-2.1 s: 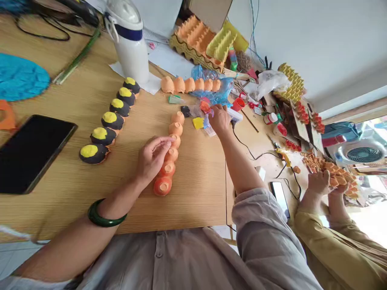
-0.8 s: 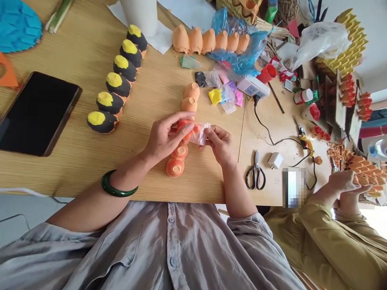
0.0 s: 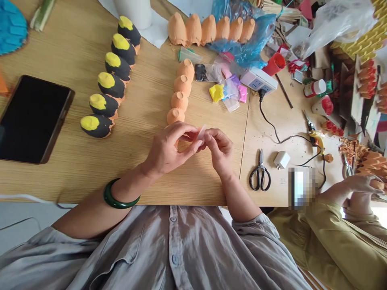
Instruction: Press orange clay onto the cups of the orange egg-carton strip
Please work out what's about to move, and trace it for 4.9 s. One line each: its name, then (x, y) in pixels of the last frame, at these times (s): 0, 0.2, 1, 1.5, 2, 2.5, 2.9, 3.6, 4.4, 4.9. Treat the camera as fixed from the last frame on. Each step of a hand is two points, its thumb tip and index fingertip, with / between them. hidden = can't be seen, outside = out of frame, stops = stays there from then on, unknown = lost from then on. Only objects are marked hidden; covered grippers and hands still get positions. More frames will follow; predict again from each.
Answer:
left hand: (201, 139)/(198, 135) (195, 138)/(197, 139) (199, 139)/(196, 144) (195, 140)/(195, 145) (192, 140)/(192, 147) (194, 142)/(192, 151) (197, 139)/(193, 142) (191, 138)/(201, 121) (189, 136)/(197, 115) (191, 135)/(199, 118)
right hand: (203, 133)/(200, 139) (204, 130)/(199, 138) (205, 128)/(201, 140) (196, 140)/(198, 148) (197, 141)/(196, 150) (209, 132)/(210, 146) (207, 132)/(202, 138) (206, 139)/(203, 134) (192, 144)/(188, 133) (188, 141)/(191, 134)

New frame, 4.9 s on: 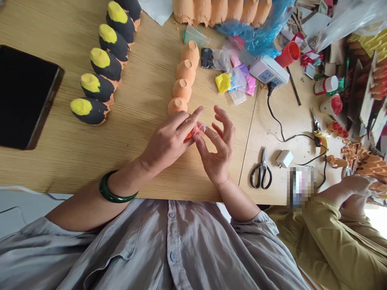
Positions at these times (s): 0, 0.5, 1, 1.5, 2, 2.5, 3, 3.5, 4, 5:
small clear bag of orange clay: (193, 132) (192, 133) (192, 131) (192, 128) (192, 127) (193, 129) (197, 129) (198, 132) (193, 143) (190, 147)
small piece of orange clay: hidden hidden hidden (218, 125) (229, 122) (232, 129) (234, 136) hidden hidden hidden
left hand: (194, 128)/(203, 109) (200, 130)/(208, 116) (197, 128)/(206, 112) (195, 127)/(205, 110) (190, 125)/(205, 111) (192, 127)/(203, 111) (195, 127)/(204, 115) (193, 131)/(205, 119) (203, 129)/(197, 138) (197, 126)/(186, 144)
right hand: (191, 134)/(194, 127) (199, 137)/(194, 136) (196, 137)/(196, 133) (230, 116)/(211, 124) (238, 115)/(222, 121) (223, 120)/(215, 129) (207, 131)/(216, 141) (208, 126)/(211, 140) (196, 138)/(203, 146) (195, 144)/(202, 153)

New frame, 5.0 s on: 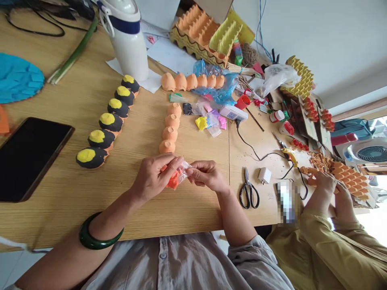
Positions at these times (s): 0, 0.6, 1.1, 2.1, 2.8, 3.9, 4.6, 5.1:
small clear bag of orange clay: (177, 176) (216, 123) (213, 119) (207, 112) stops
small clear bag of green clay: (177, 98) (177, 98) (178, 97) (193, 99) stops
left hand: (182, 158)/(174, 174) (171, 152)/(167, 134) (172, 155)/(167, 137) (175, 150)/(176, 139) (188, 162)/(193, 157) (188, 163)/(197, 156) (191, 180)/(190, 151) (189, 171)/(189, 153)
right hand: (181, 173)/(189, 180) (216, 116)/(217, 125) (189, 105)/(186, 92) (192, 143)/(192, 149) (189, 157)/(189, 170) (191, 159)/(187, 167) stops

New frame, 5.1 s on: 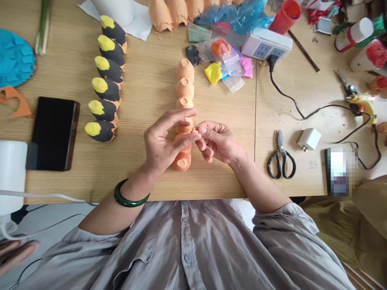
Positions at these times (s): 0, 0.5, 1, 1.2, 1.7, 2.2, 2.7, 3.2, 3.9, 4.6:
small piece of orange clay: (195, 132) (194, 128) (191, 126) (191, 124) (192, 123) (195, 126) (192, 124) (177, 112) (180, 121) (173, 128)
left hand: (198, 138)/(195, 113) (195, 130)/(198, 122) (191, 125)/(200, 120) (196, 130)/(201, 125) (195, 128)/(200, 123) (193, 123)/(196, 123) (197, 127)/(199, 126) (186, 112)/(185, 115) (179, 125)/(185, 125) (162, 127)/(170, 131)
right hand: (199, 123)/(196, 136) (190, 138)/(189, 134) (189, 132)/(184, 127) (187, 132)/(188, 131) (189, 128)/(193, 139) (193, 124)/(195, 139) (194, 123)/(194, 138) (201, 114)/(199, 118) (183, 128)/(179, 120) (176, 128)/(179, 130)

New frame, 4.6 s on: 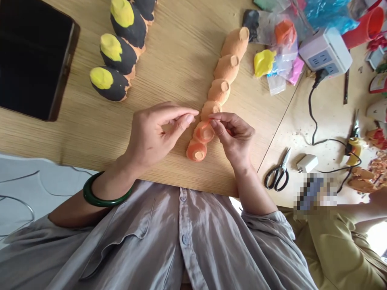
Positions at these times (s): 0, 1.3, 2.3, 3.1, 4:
orange egg-carton strip: (216, 98) (216, 98) (216, 98) (221, 90) (215, 101)
small piece of orange clay: (204, 116) (202, 124) (204, 124) (209, 126) (215, 137)
left hand: (198, 114)/(201, 118) (206, 123)/(194, 128) (206, 117)/(199, 127) (214, 128)/(210, 125) (220, 137)/(207, 144)
right hand: (206, 117)/(207, 119) (203, 121)/(203, 124) (218, 118)/(219, 119) (223, 119)/(213, 115) (218, 128)/(218, 127)

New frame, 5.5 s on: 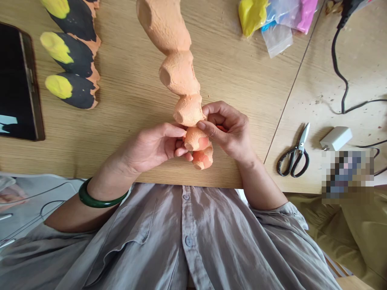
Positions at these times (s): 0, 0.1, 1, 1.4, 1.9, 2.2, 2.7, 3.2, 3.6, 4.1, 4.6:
orange egg-carton strip: (184, 90) (187, 90) (186, 91) (188, 91) (187, 92) (186, 92) (184, 93) (191, 83) (209, 61) (244, 59) (244, 45)
small piece of orange clay: (189, 132) (187, 132) (195, 133) (192, 132) (193, 132) (195, 134) (195, 132) (195, 128) (210, 120) (218, 115) (215, 114)
left hand: (192, 131)/(190, 137) (186, 129)/(187, 137) (202, 130)/(193, 140) (196, 129)/(188, 140) (197, 129)/(186, 141) (200, 133)/(188, 142) (203, 130)/(188, 141) (196, 125)/(194, 137) (217, 120)/(201, 125) (225, 105)/(211, 125) (219, 112)/(210, 132)
right hand: (187, 120)/(200, 118) (188, 117)/(200, 116) (191, 119)/(196, 115) (190, 118)/(196, 115) (190, 119)/(197, 117) (189, 122)/(197, 118) (180, 139)/(199, 117) (186, 133)/(202, 114) (212, 97)/(215, 110) (229, 103)/(230, 108) (223, 103)/(220, 100)

